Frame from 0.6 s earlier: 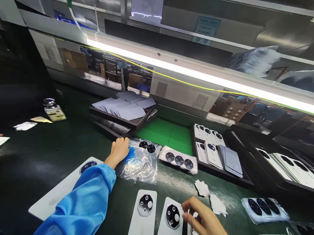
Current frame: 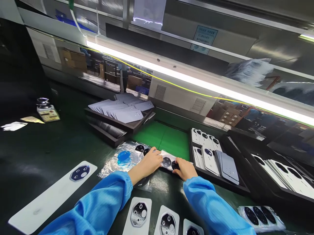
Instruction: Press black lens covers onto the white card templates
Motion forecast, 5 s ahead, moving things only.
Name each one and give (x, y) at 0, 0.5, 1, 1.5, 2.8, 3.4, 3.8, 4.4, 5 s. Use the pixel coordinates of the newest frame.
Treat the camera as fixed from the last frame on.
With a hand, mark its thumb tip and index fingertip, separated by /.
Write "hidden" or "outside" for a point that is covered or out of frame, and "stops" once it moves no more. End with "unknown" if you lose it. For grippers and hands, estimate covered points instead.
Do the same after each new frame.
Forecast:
clear plastic sheet of black lens covers: (167, 162) (167, 162) (172, 162) (175, 159) (178, 160) (160, 157) (158, 156) (156, 156) (134, 148)
left hand: (161, 165)/(160, 162) (163, 165)/(162, 162) (165, 164)/(165, 162) (170, 162)/(167, 160) (158, 148)/(162, 150) (145, 146)/(148, 148) (145, 147)/(146, 147) (144, 144)/(143, 146) (129, 135)/(129, 139)
right hand: (173, 170)/(173, 163) (172, 169)/(171, 162) (176, 153)/(176, 153) (178, 151)/(179, 152) (176, 147)/(173, 147) (159, 144)/(157, 144) (155, 144)/(155, 145) (152, 143)/(152, 144) (129, 136)/(133, 139)

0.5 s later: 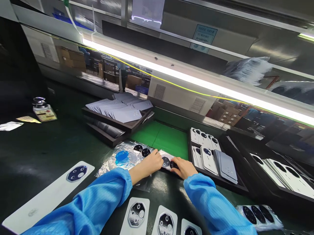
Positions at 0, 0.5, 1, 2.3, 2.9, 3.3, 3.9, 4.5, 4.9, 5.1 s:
clear plastic sheet of black lens covers: (166, 161) (171, 161) (174, 159) (175, 160) (158, 157) (156, 156) (153, 155) (131, 148) (117, 144) (116, 145)
left hand: (161, 164)/(160, 162) (163, 164)/(163, 161) (168, 162)/(165, 160) (155, 148)/(160, 149) (142, 146)/(145, 148) (142, 147)/(143, 147) (142, 144)/(141, 146) (126, 135)/(126, 139) (105, 121)/(104, 129) (106, 119)/(105, 127)
right hand: (170, 169)/(169, 161) (174, 153)/(174, 152) (176, 150)/(177, 152) (173, 147)/(171, 147) (156, 144)/(155, 144) (153, 144)/(152, 144) (150, 143)/(150, 144) (125, 136)/(131, 139) (131, 126)/(135, 133) (132, 125)/(137, 132)

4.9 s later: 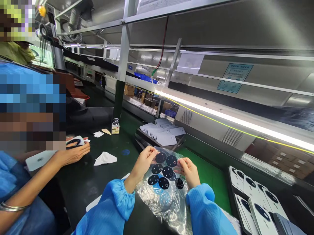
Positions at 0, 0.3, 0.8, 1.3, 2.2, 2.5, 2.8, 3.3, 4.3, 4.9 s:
clear plastic sheet of black lens covers: (163, 170) (164, 171) (179, 208) (158, 199) (156, 201) stops
left hand: (160, 148)/(156, 154) (161, 147)/(157, 152) (176, 188)/(174, 197) (146, 199)/(149, 208) (158, 167)/(156, 167) (157, 171)/(156, 171) stops
right hand: (179, 157)/(178, 162) (182, 157)/(180, 163) (177, 185)/(170, 190) (168, 186)/(170, 189) (172, 184)/(173, 186) (172, 185)/(172, 186) (158, 172)/(158, 169) (154, 170)/(156, 170) (155, 170)/(156, 170) (156, 176)/(156, 176)

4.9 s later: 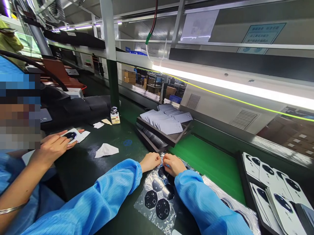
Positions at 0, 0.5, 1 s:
left hand: (162, 162)/(160, 160) (167, 168)/(167, 162) (172, 173)/(173, 169)
right hand: (162, 166)/(162, 166) (169, 179)/(168, 184) (169, 188)/(169, 193)

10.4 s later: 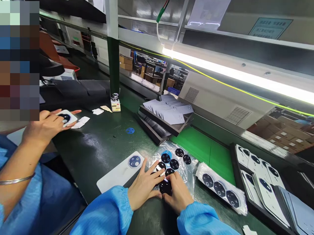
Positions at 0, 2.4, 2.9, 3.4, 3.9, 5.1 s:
black lens cover: (165, 187) hidden outside outside stops
left hand: (162, 195)/(166, 176) outside outside outside outside outside

